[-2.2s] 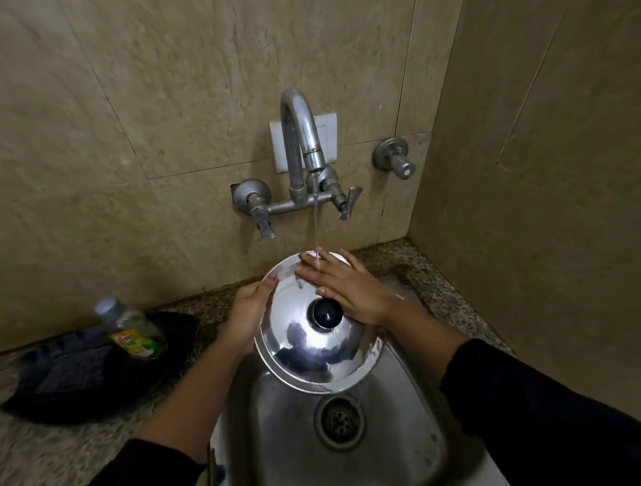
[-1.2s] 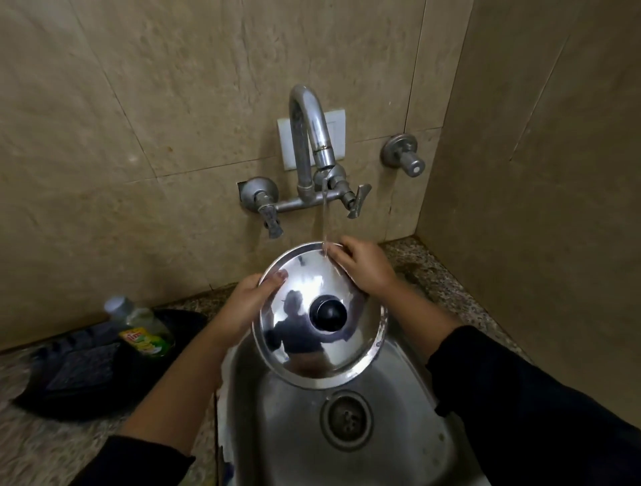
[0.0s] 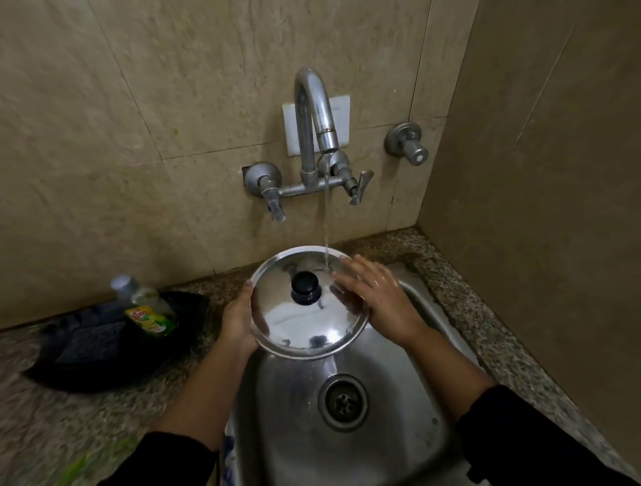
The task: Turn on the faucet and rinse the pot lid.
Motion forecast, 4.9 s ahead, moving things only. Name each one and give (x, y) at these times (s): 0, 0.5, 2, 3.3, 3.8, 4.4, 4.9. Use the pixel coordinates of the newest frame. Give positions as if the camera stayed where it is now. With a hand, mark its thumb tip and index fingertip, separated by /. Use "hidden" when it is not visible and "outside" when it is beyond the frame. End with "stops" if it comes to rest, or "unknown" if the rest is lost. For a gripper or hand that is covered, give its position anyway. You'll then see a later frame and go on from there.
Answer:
steel pot lid with black knob: (309, 303) (337, 306) (351, 304) (325, 309) (313, 305) (314, 312) (328, 305)
left hand: (256, 278)/(268, 289) (275, 275)/(304, 286) (293, 256)/(315, 268) (280, 290)/(286, 288) (275, 285)/(282, 278) (274, 298)/(286, 307) (279, 271)/(296, 274)
right hand: (354, 306)/(334, 268) (353, 276)/(352, 266) (334, 236)/(338, 223) (359, 254)/(372, 280) (360, 247)/(354, 264) (349, 312)/(340, 309) (359, 249)/(361, 268)

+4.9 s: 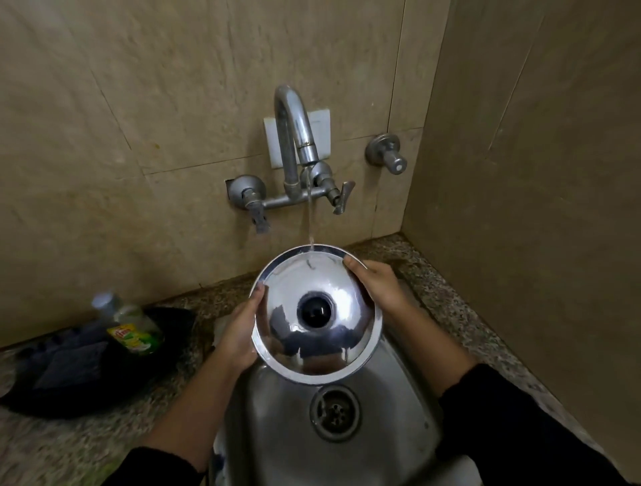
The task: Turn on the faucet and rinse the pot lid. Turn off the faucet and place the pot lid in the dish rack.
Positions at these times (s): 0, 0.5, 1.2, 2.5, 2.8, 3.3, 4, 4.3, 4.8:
steel pot lid with black knob: (316, 314) (351, 289) (293, 303) (317, 328) (182, 293) outside outside outside outside
left hand: (265, 282)/(283, 284) (317, 260)/(323, 266) (277, 280)/(274, 283) (262, 349)/(274, 349) (94, 347)/(104, 329) outside outside outside outside
right hand: (344, 257)/(347, 276) (385, 242)/(393, 263) (337, 207)/(341, 197) (355, 291)/(339, 290) (257, 257)/(243, 270) outside outside outside outside

